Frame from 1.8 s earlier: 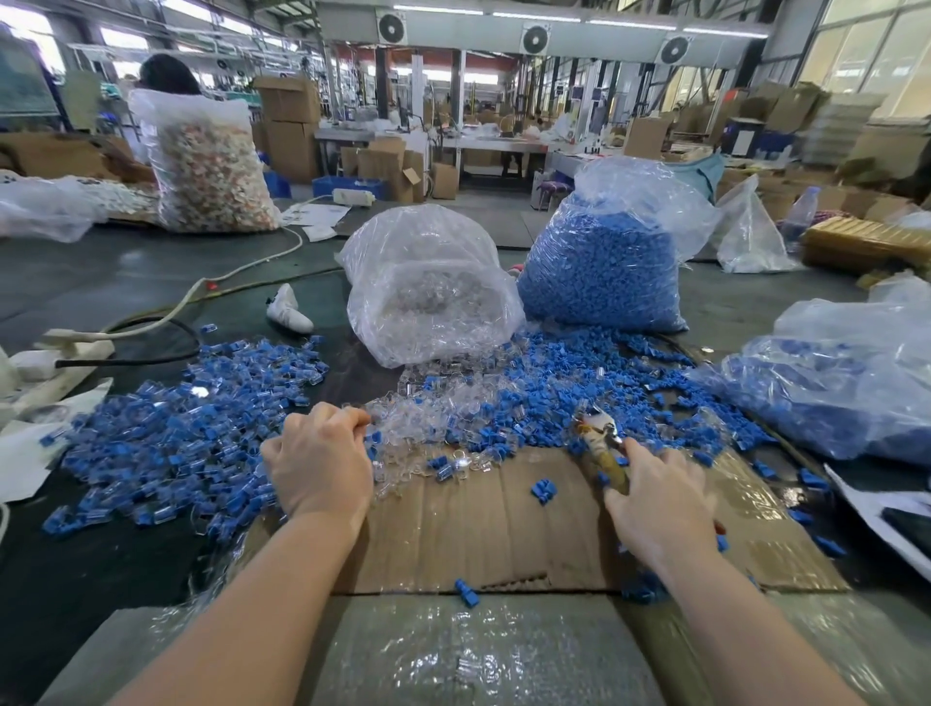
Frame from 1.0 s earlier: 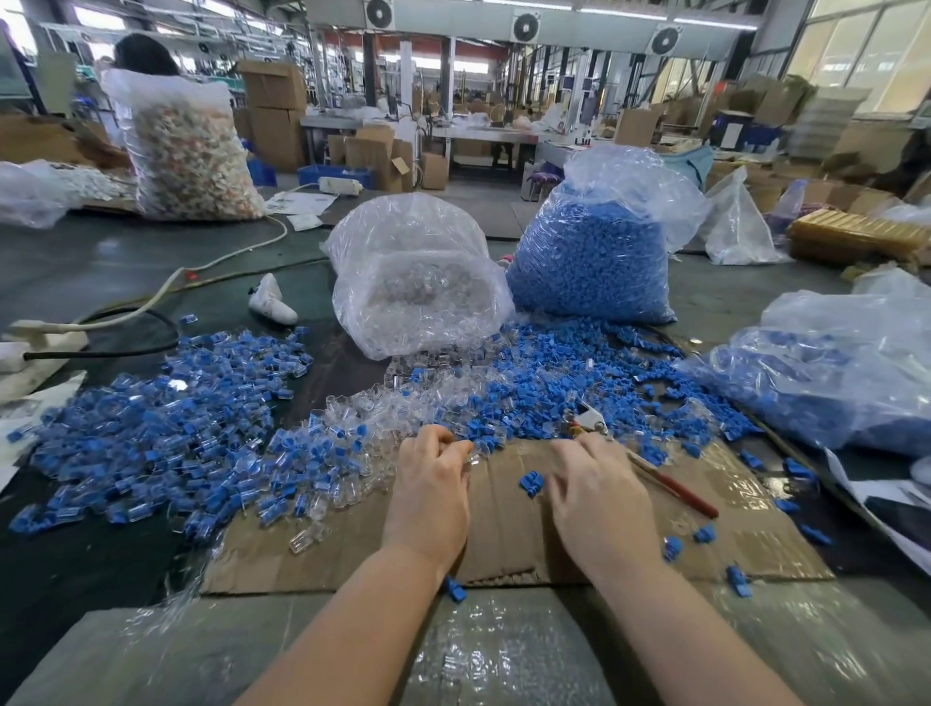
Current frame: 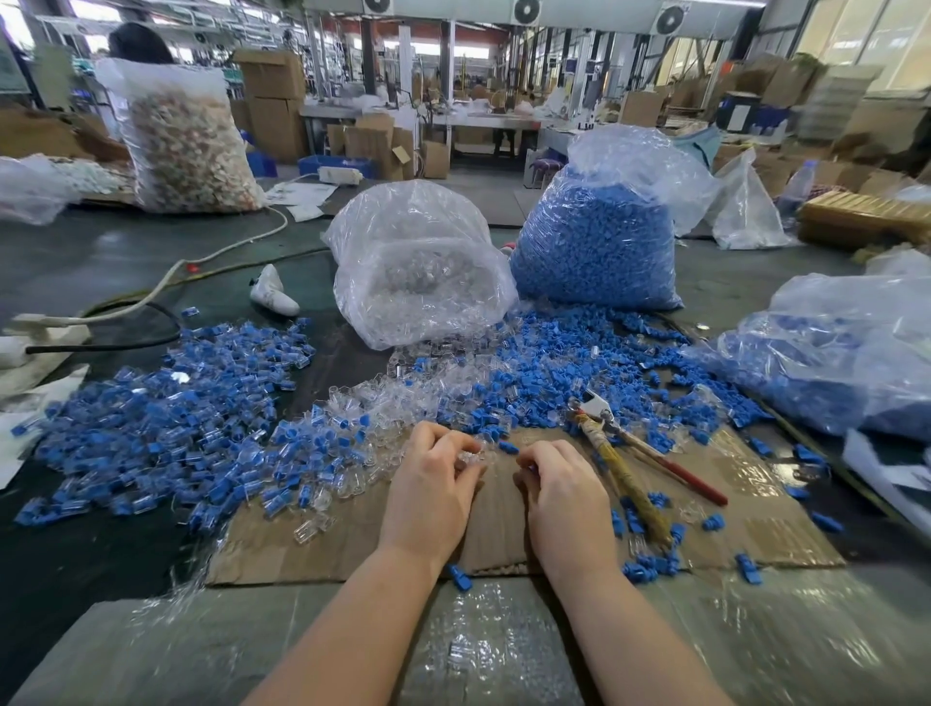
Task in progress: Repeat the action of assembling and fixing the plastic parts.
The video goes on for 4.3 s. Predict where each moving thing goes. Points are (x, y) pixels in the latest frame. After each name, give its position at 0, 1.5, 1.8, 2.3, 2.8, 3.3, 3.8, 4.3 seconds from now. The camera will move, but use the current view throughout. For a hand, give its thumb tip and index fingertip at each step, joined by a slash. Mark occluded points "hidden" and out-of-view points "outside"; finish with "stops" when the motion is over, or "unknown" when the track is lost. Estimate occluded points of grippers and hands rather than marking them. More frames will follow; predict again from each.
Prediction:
pliers with yellow and red handles: (617, 457) (617, 457) (617, 457) (617, 457) (617, 457) (617, 457) (606, 448) (549, 431)
clear plastic shell: (470, 459) (484, 458) (487, 463) (482, 463) (485, 464) (484, 465) (484, 460) (470, 438)
small blue plastic insert: hidden (506, 466) (503, 463) (494, 462) (492, 467) (492, 467) (490, 464) (474, 438)
left hand: (484, 454)/(481, 440) (480, 471)/(484, 442) (481, 461)/(490, 459) (481, 460)/(490, 456) (482, 459)/(493, 456) (488, 465)/(492, 459) (483, 463)/(488, 458) (466, 440)/(472, 434)
right hand: (531, 469)/(518, 466) (516, 463)/(510, 465) (509, 459)/(510, 465) (499, 463)/(505, 474) (487, 476)/(490, 453) (497, 471)/(504, 447) (595, 453)/(649, 427) (547, 438)/(565, 466)

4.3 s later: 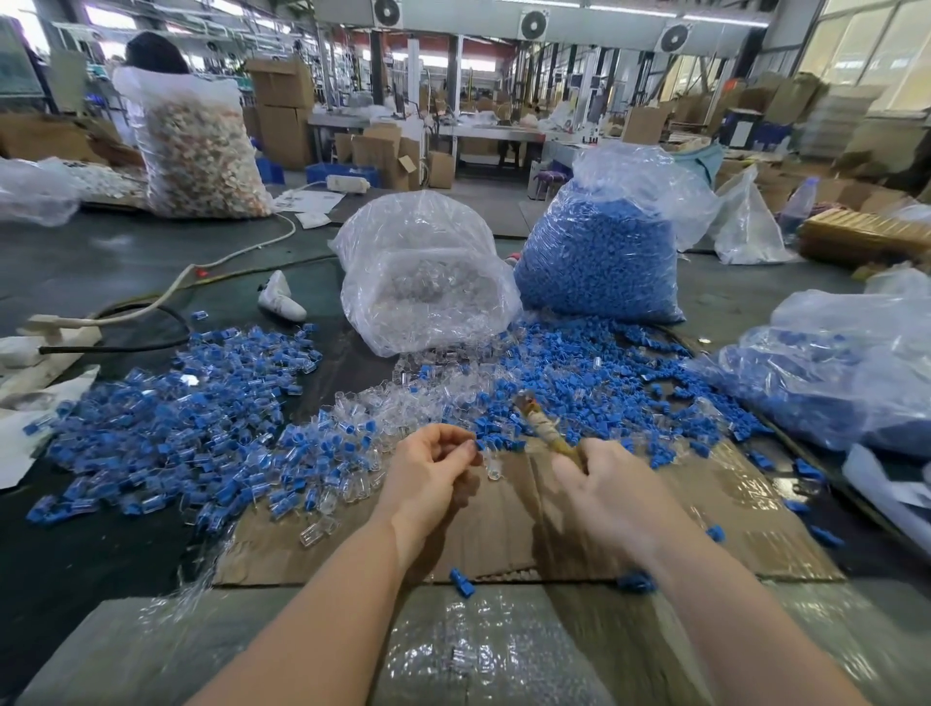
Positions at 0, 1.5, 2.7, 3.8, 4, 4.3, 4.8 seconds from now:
pliers with yellow and red handles: (554, 440) (515, 474) (580, 457) (595, 453) stops
left hand: (471, 447)/(476, 442) (457, 438)/(466, 436) (427, 440)/(434, 419) (500, 465)/(502, 450) (492, 463)/(497, 451) (477, 460)/(486, 448) (486, 470)/(499, 464)
right hand: (550, 448)/(568, 476) (537, 508)/(528, 515) (561, 462)/(609, 420) (527, 467)/(513, 459) (513, 468)/(514, 471) (506, 470)/(511, 480) (496, 479)/(505, 495)

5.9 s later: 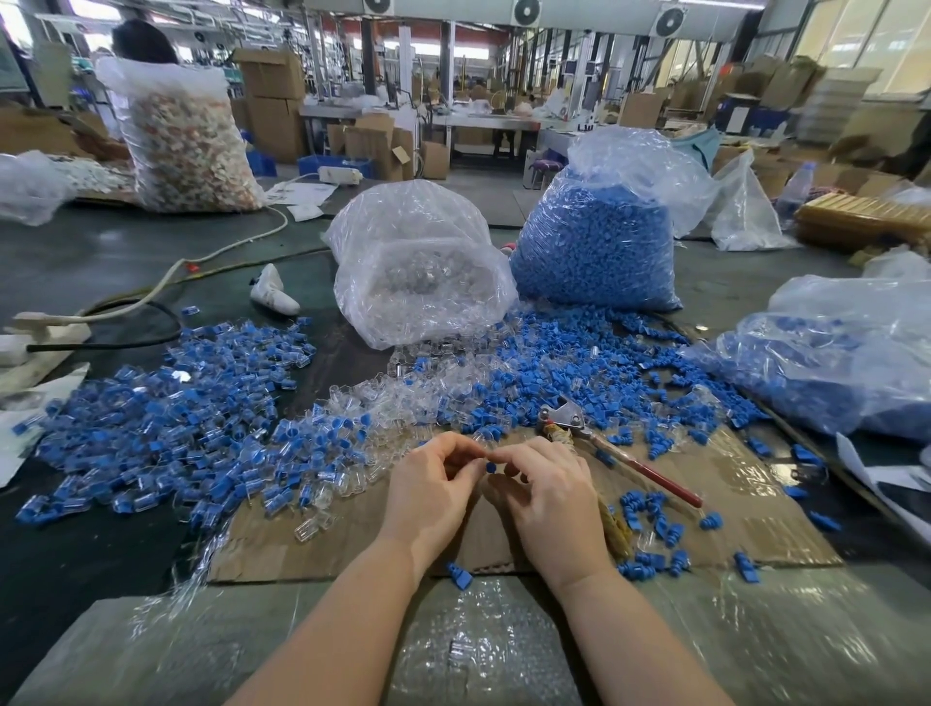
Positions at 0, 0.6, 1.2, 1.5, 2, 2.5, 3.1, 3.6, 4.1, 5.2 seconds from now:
pliers with yellow and red handles: (594, 441) (577, 455) (574, 439) (518, 436) (515, 459) (515, 458) (512, 462) (575, 448) (575, 447) (593, 454)
clear plastic shell: (484, 464) (485, 462) (479, 444) (466, 428) (462, 420) (463, 422) (463, 426) hidden hidden hidden
small blue plastic insert: (490, 467) (490, 466) (483, 447) (471, 428) (467, 421) (468, 424) (467, 427) (365, 418) hidden hidden
left hand: (483, 459)/(495, 454) (485, 461)/(492, 454) (476, 447)/(477, 439) (464, 429)/(465, 423) (455, 423)/(456, 419) (457, 424)/(458, 419) (456, 427)/(458, 421) (355, 404)/(362, 386) (445, 428)/(457, 413) (479, 455)/(484, 446)
right hand: (482, 472)/(483, 454) (561, 454)/(624, 419) (564, 441)/(594, 448) (516, 448)/(535, 476) (530, 509)/(523, 496) (528, 506)/(517, 498) (527, 494)/(527, 497) (551, 460)/(588, 426) (558, 456)/(599, 413) (506, 438)/(500, 437)

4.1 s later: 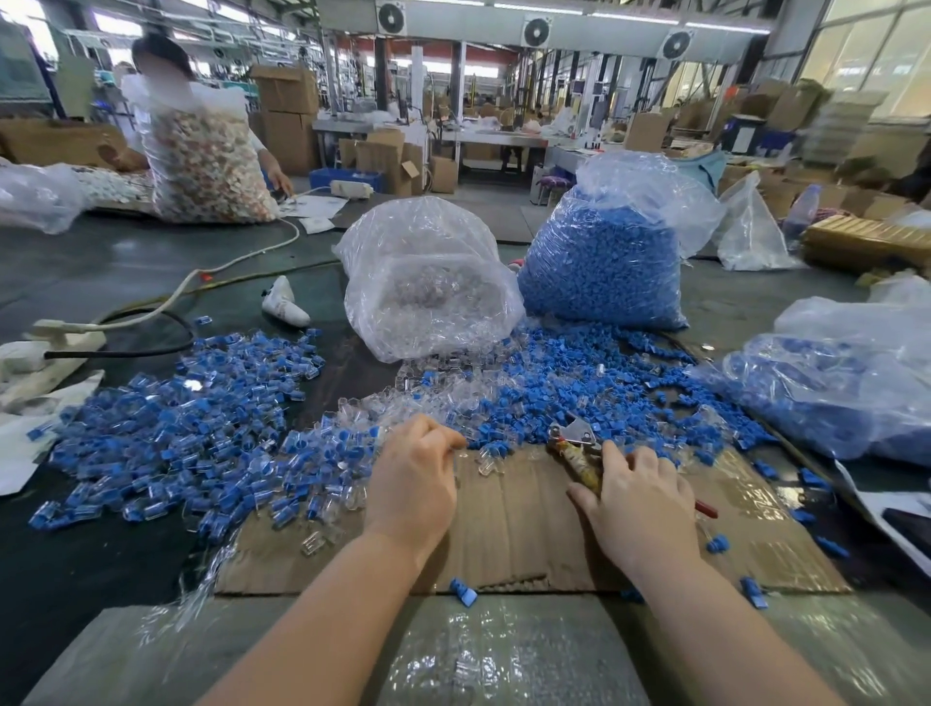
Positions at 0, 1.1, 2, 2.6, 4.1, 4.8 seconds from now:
pliers with yellow and red handles: (582, 466) (600, 473) (600, 473) (600, 473) (586, 472) (546, 451)
clear plastic shell: hidden (485, 474) (495, 479) (493, 474) (491, 473) (476, 446)
small blue plastic insert: hidden (504, 466) (506, 480) (500, 477) (497, 476) (481, 446)
left hand: (452, 444)/(465, 429) (486, 472)/(490, 463) (499, 477)/(505, 471) (489, 470)/(501, 464) (492, 472)/(498, 466) (475, 441)/(477, 436)
right hand: (564, 474)/(606, 432) (513, 455)/(507, 454) (508, 474)/(504, 471) (505, 482)/(506, 483) (579, 470)/(630, 435) (540, 473)/(551, 482)

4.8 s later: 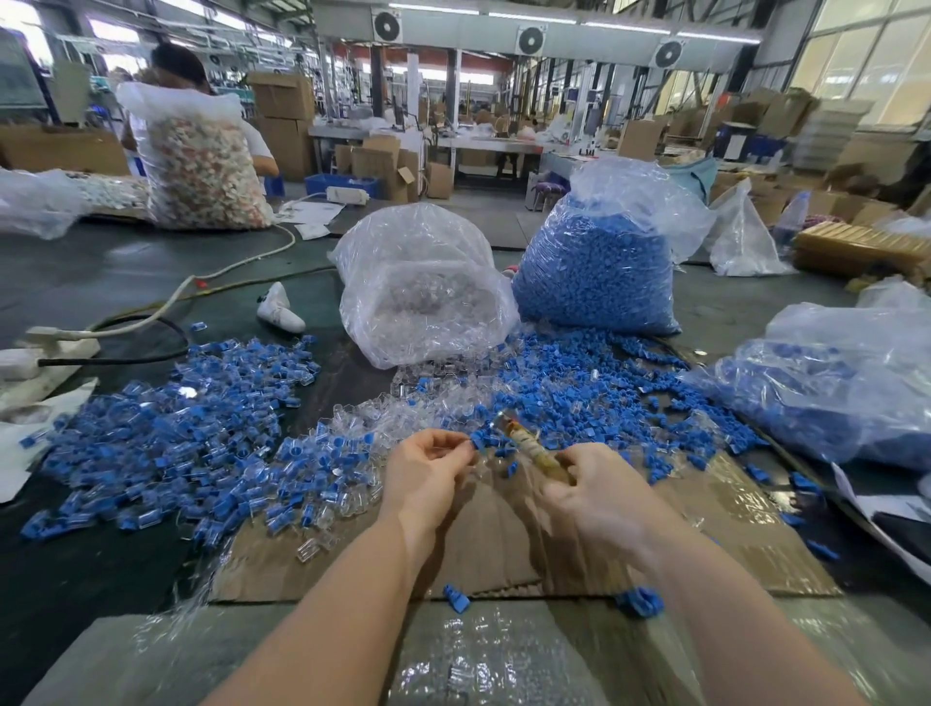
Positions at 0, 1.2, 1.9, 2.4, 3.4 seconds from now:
pliers with yellow and red handles: (541, 456) (519, 477) (545, 462) (561, 470) (573, 470)
clear plastic shell: (473, 451) (466, 443) (467, 461) (479, 481) hidden
small blue plastic insert: (477, 451) (471, 445) (471, 462) (484, 485) (434, 467)
left hand: (471, 447)/(473, 442) (461, 443)/(466, 438) (461, 461)/(468, 457) (475, 467)/(483, 453) (419, 463)/(426, 435)
right hand: (536, 478)/(547, 487) (526, 502)/(527, 511) (548, 486)/(549, 475) (544, 476)/(583, 431) (506, 499)/(501, 502)

